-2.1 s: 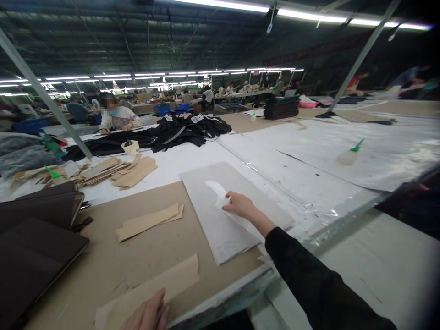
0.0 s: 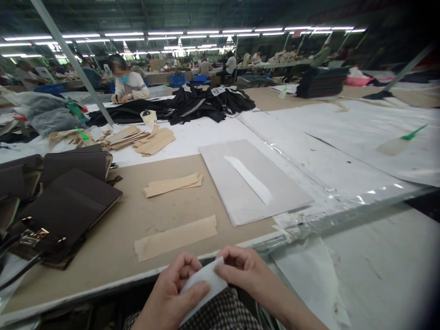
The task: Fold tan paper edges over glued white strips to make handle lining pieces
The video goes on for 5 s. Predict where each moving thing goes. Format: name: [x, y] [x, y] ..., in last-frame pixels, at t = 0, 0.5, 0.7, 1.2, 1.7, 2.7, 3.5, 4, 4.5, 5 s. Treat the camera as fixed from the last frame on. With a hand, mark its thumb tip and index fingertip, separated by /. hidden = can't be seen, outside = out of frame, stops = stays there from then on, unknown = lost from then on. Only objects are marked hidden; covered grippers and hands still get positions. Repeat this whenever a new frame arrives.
white strip: [201, 287] [182, 255] [177, 238] [180, 235] [177, 235] [176, 238] [179, 236] [177, 235] [177, 233] [178, 237]
right hand: [216, 267]/[218, 271] [219, 237]/[220, 245] [214, 227]/[216, 231] [213, 225]/[216, 227] [212, 223]/[215, 227] [213, 223]/[215, 225] [214, 224]/[205, 227] [215, 223]/[206, 227] [166, 278]/[165, 241] [222, 240]/[218, 229]

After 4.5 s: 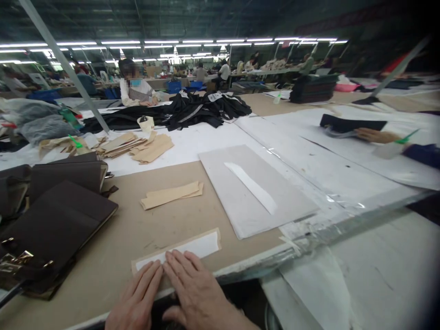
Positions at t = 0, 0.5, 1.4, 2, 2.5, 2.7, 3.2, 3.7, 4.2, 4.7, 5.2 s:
left hand: [142, 293]/[163, 269] [152, 285]/[167, 268] [205, 263]/[213, 250] [206, 263]/[212, 249] [206, 260]/[212, 250] [206, 260]/[212, 250] [206, 261]/[212, 250] [213, 258]/[217, 244] [213, 259]/[217, 245] [209, 268]/[217, 249] [210, 266]/[216, 254]
right hand: [167, 306]/[166, 262] [227, 257]/[222, 244] [231, 254]/[218, 245] [229, 255]/[219, 245] [232, 239]/[219, 237] [234, 242]/[219, 245] [235, 240]/[220, 238] [233, 240]/[220, 243] [235, 242]/[216, 243] [233, 245]/[216, 242] [232, 242]/[213, 240]

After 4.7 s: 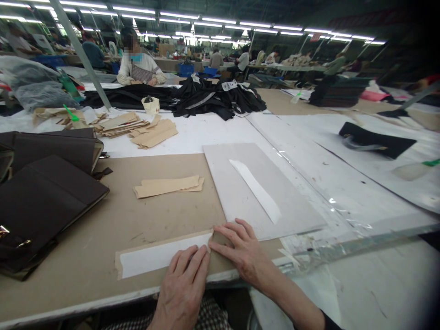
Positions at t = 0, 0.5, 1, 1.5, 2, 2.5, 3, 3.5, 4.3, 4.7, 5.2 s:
left hand: [199, 272]/[210, 252] [200, 270]/[208, 258] [200, 268]/[208, 256] [200, 257]/[209, 245] [200, 257]/[208, 246] [198, 258]/[207, 248] [198, 258]/[207, 249] [199, 256]/[207, 245] [200, 252]/[208, 238] stops
right hand: [227, 249]/[210, 244] [227, 247]/[207, 242] [225, 247]/[206, 258] [227, 241]/[212, 239] [225, 239]/[210, 241] [219, 255]/[206, 254] [221, 257]/[207, 253] [230, 245]/[216, 240] [222, 236]/[209, 232] [223, 236]/[211, 234] [224, 241]/[211, 237]

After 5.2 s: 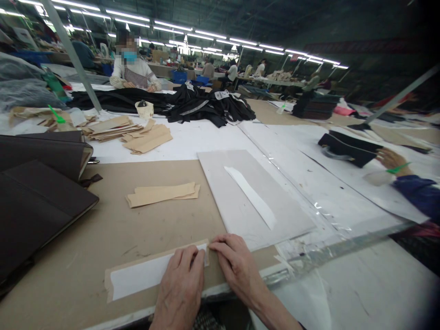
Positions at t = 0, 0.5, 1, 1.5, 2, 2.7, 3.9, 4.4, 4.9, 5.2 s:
left hand: [199, 265]/[206, 251] [199, 265]/[207, 253] [111, 272]/[117, 265] [99, 286]/[110, 257] [101, 293]/[101, 278] [98, 308]/[112, 289] [92, 313]/[113, 307] [96, 296]/[115, 281] [95, 298]/[115, 281] [97, 302]/[119, 284]
right hand: [222, 251]/[210, 248] [223, 245]/[212, 246] [165, 288]/[149, 285] [141, 297]/[122, 294] [137, 293]/[113, 299] [137, 297]/[110, 308] [140, 296]/[111, 295] [138, 296]/[110, 294] [135, 291]/[111, 289] [134, 292]/[111, 290]

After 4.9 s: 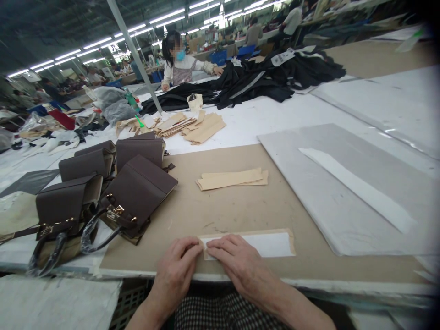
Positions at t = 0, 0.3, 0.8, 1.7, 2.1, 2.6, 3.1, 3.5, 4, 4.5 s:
left hand: [193, 257]/[204, 248] [195, 260]/[209, 251] [196, 243]/[198, 240] [197, 244]/[199, 241] [197, 244]/[200, 239] [197, 244]/[201, 239] [196, 246]/[199, 239] [195, 249]/[201, 245] stops
right hand: [223, 260]/[205, 253] [222, 261]/[205, 254] [220, 263]/[199, 245] [220, 262]/[200, 245] [220, 262]/[200, 245] [219, 262]/[200, 245] [219, 262]/[200, 246] [220, 263]/[199, 246] [219, 263]/[200, 247] [220, 261]/[202, 250]

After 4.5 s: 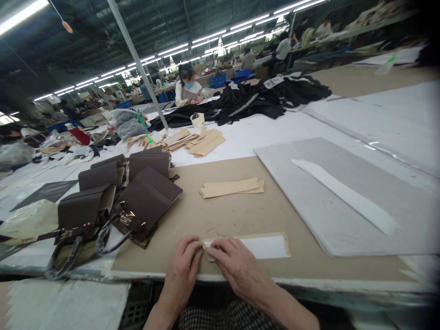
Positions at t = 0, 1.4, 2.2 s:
white strip: [245, 247] [237, 262] [238, 264]
tan paper strip: [245, 246] [237, 260] [238, 261]
left hand: [199, 252]/[204, 245] [203, 268]/[204, 247] [194, 250]/[199, 253]
right hand: [221, 262]/[205, 250] [214, 262]/[212, 256] [211, 250]/[204, 251]

